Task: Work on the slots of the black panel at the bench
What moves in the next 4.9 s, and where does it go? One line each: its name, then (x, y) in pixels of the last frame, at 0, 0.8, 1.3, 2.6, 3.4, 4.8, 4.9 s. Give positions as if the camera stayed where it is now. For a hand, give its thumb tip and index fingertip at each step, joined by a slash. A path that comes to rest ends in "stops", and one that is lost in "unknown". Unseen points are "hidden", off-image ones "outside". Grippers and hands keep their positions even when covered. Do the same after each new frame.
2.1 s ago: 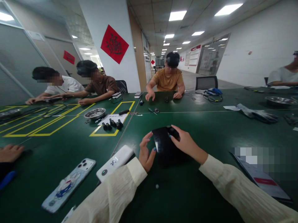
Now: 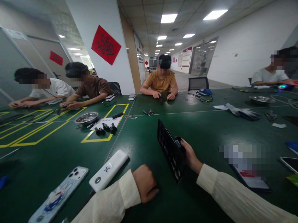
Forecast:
left hand: (155, 193)/(149, 189) (161, 173)/(155, 175) (160, 165)/(160, 166) (135, 146)/(135, 151) (149, 152)/(150, 157) (154, 149)/(156, 150) (154, 153)/(157, 152)
right hand: (181, 142)/(177, 138) (182, 143)/(178, 139) (182, 143)/(178, 139) (181, 143)/(178, 139) (182, 143)/(178, 140) (179, 148)/(175, 143) (179, 148)/(175, 143)

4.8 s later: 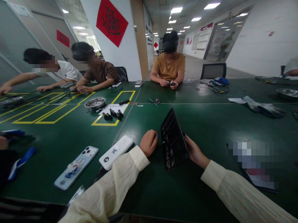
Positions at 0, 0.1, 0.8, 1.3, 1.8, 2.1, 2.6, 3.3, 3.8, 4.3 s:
left hand: (158, 138)/(160, 138) (158, 141)/(161, 140) (162, 145)/(163, 143) (162, 145)/(163, 142) (162, 145)/(164, 143) (163, 144)/(163, 143) (155, 142)/(160, 138) (157, 143)/(152, 148) (163, 138)/(164, 143) (164, 141)/(162, 144)

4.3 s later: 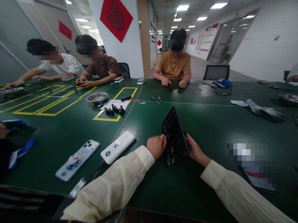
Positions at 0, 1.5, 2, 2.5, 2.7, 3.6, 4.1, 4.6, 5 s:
black slotted panel: (175, 137) (171, 140) (169, 142) stops
small black block component: (185, 136) (182, 141) (181, 143) stops
right hand: (185, 137)/(181, 132) (183, 141)/(179, 134) stops

